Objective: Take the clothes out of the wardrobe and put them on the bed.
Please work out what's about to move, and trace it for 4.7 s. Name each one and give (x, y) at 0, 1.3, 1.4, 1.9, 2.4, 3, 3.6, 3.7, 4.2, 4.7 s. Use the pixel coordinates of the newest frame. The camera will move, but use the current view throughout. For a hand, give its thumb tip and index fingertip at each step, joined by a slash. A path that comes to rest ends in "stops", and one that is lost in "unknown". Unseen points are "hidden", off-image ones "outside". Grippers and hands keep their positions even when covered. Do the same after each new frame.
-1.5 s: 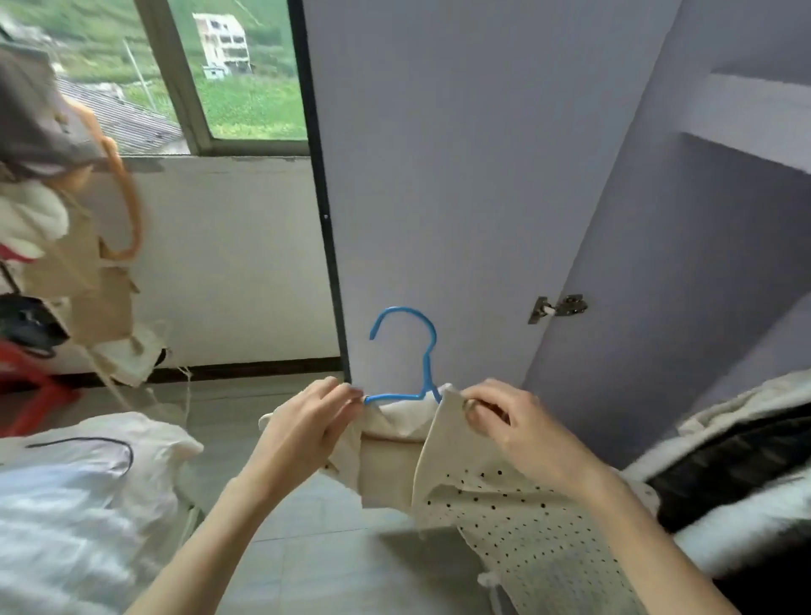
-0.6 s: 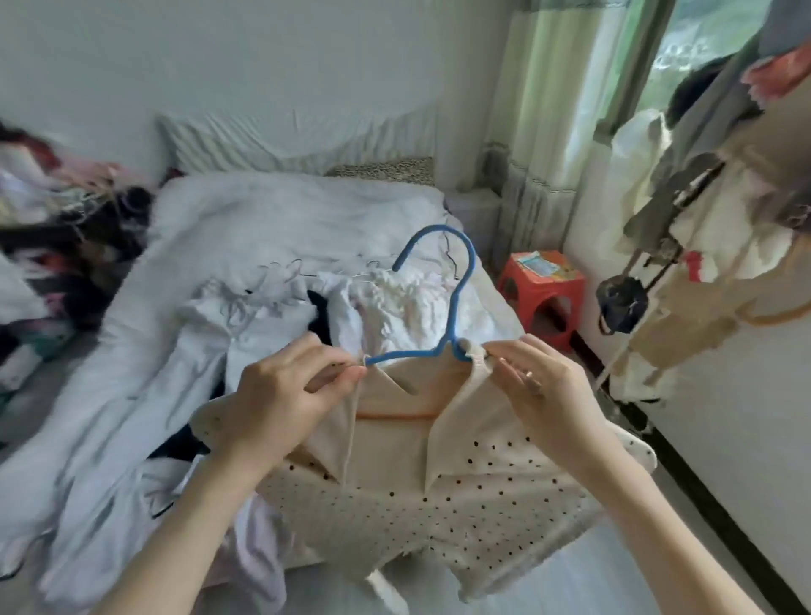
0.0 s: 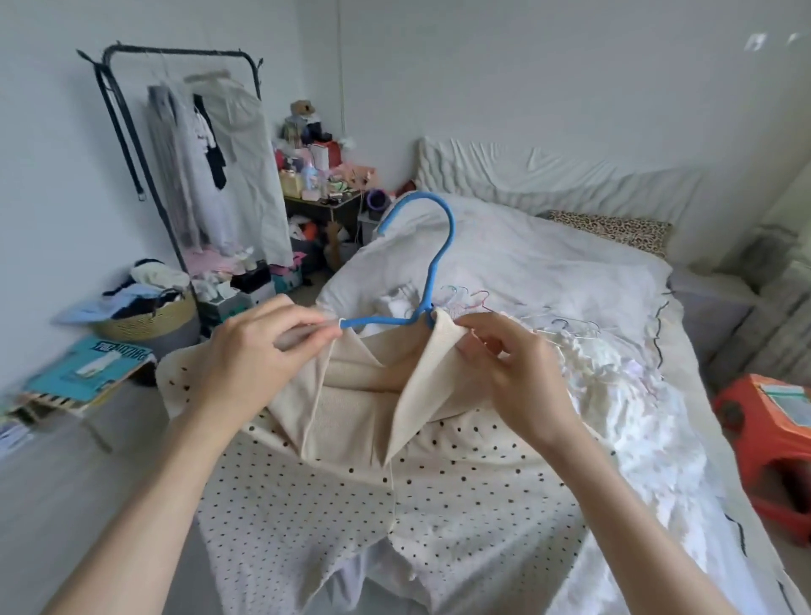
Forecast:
beige polka-dot pants on blue hanger: (393, 507) (397, 290) (403, 303) (405, 328) (400, 330) (400, 330) hidden hidden hidden hidden
left hand: (337, 327)/(329, 322) (398, 225)/(394, 229) (403, 245)/(398, 249) (403, 289)/(403, 287) (386, 328)/(394, 322) (382, 369)/(416, 361) outside outside unknown
right hand: (462, 338)/(446, 325) (436, 233)/(434, 233) (438, 252)/(435, 253) (444, 298)/(452, 293) (416, 331)/(433, 333) (406, 428)/(432, 456) outside unknown

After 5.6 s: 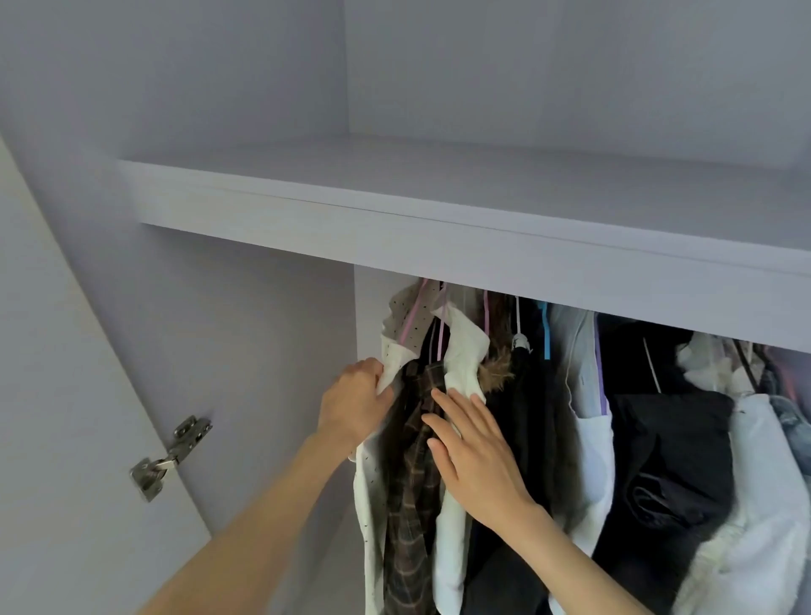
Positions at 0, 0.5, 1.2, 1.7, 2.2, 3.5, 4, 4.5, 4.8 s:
white dotted pants on pink hanger: (370, 476) (350, 470) outside outside outside hidden hidden hidden hidden
left hand: (386, 381)/(379, 383) (345, 369)/(340, 379) outside/(207, 603) outside unknown
right hand: (433, 429)/(428, 423) (411, 379)/(408, 365) (297, 518)/(293, 543) outside unknown

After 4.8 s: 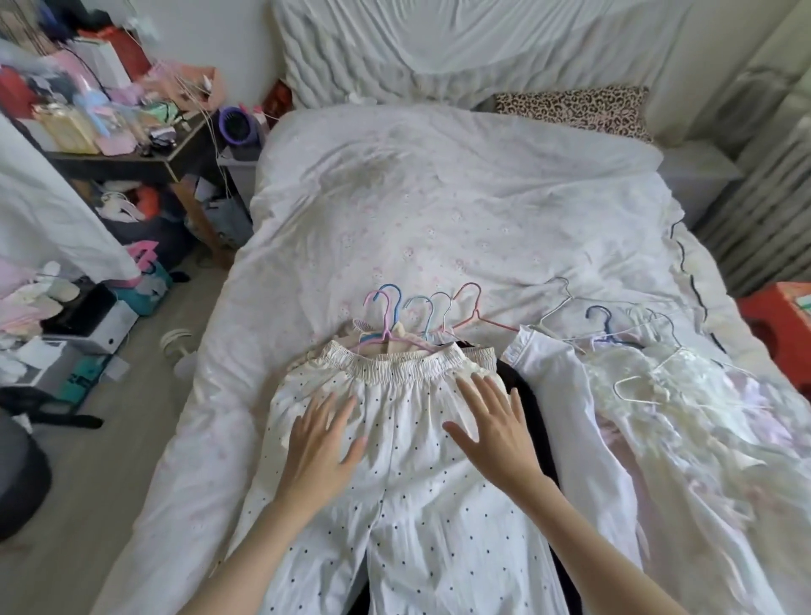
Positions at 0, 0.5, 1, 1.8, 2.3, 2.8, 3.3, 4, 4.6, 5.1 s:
left hand: (361, 434)/(352, 400) outside/(441, 576) unknown
right hand: (447, 413)/(459, 387) outside unknown

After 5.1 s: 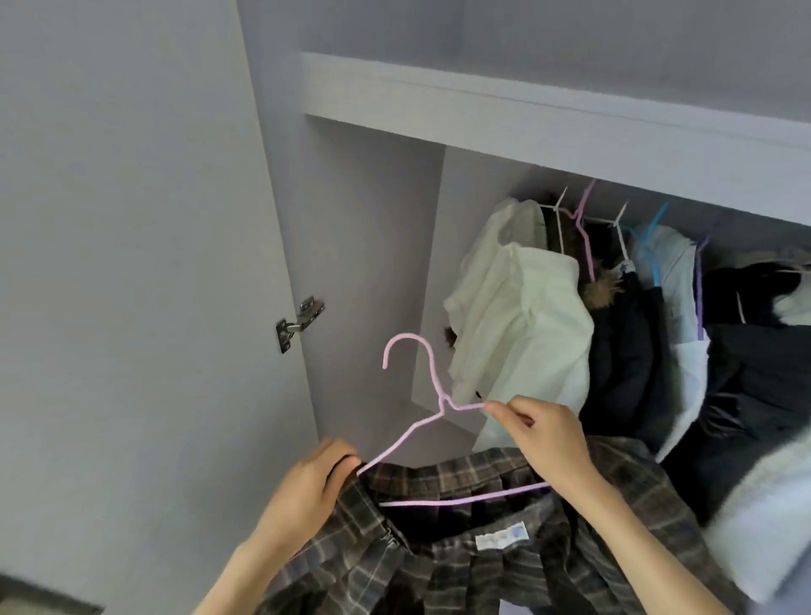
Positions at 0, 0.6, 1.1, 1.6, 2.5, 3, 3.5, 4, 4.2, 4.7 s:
brown plaid skirt on pink hanger: (482, 564) outside hidden hidden hidden hidden hidden hidden hidden hidden
left hand: (358, 458)/(362, 468) outside unknown
right hand: (487, 407)/(527, 437) outside unknown

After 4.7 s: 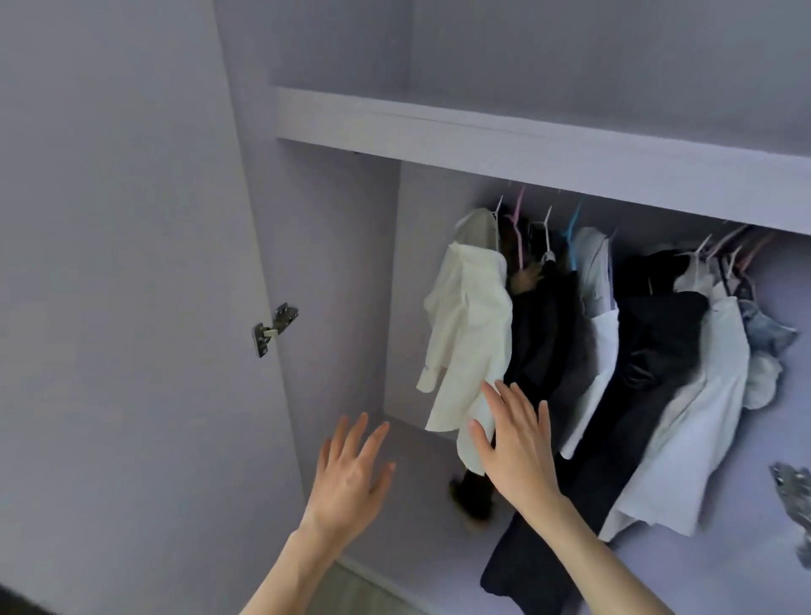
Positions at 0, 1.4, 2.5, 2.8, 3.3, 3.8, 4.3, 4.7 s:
white pleated skirt on white hanger: (469, 336) (472, 369) outside hidden hidden hidden hidden hidden
left hand: (391, 467)/(383, 434) (405, 260)/(406, 233) outside unknown
right hand: (473, 422)/(484, 398) (489, 297)/(497, 318) outside unknown

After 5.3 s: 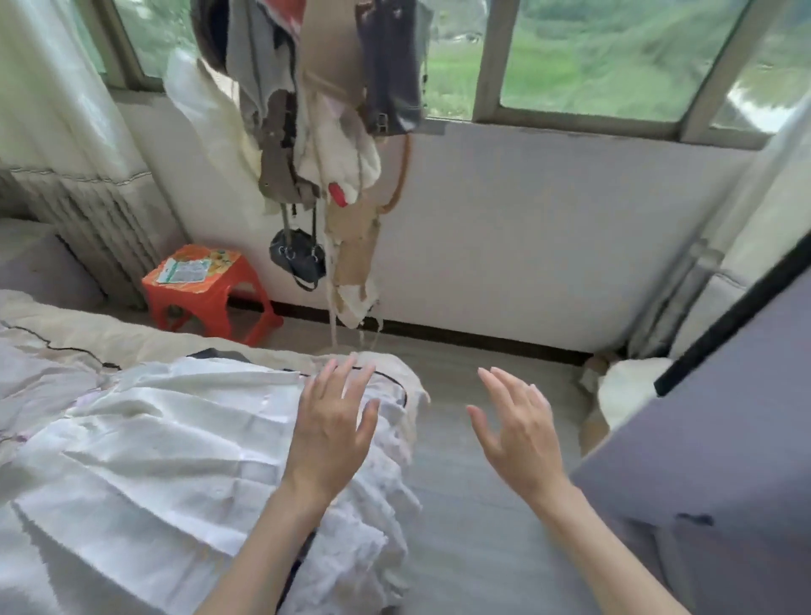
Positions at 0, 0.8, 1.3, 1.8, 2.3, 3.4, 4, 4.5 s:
black fur-trimmed cardigan on pink hanger: outside outside outside outside outside outside (777, 561) (525, 559)
left hand: (371, 400)/(370, 370) outside outside outside outside outside (743, 482)/(714, 492) (468, 535)/(439, 559)
right hand: (473, 402)/(481, 377) outside outside outside unknown

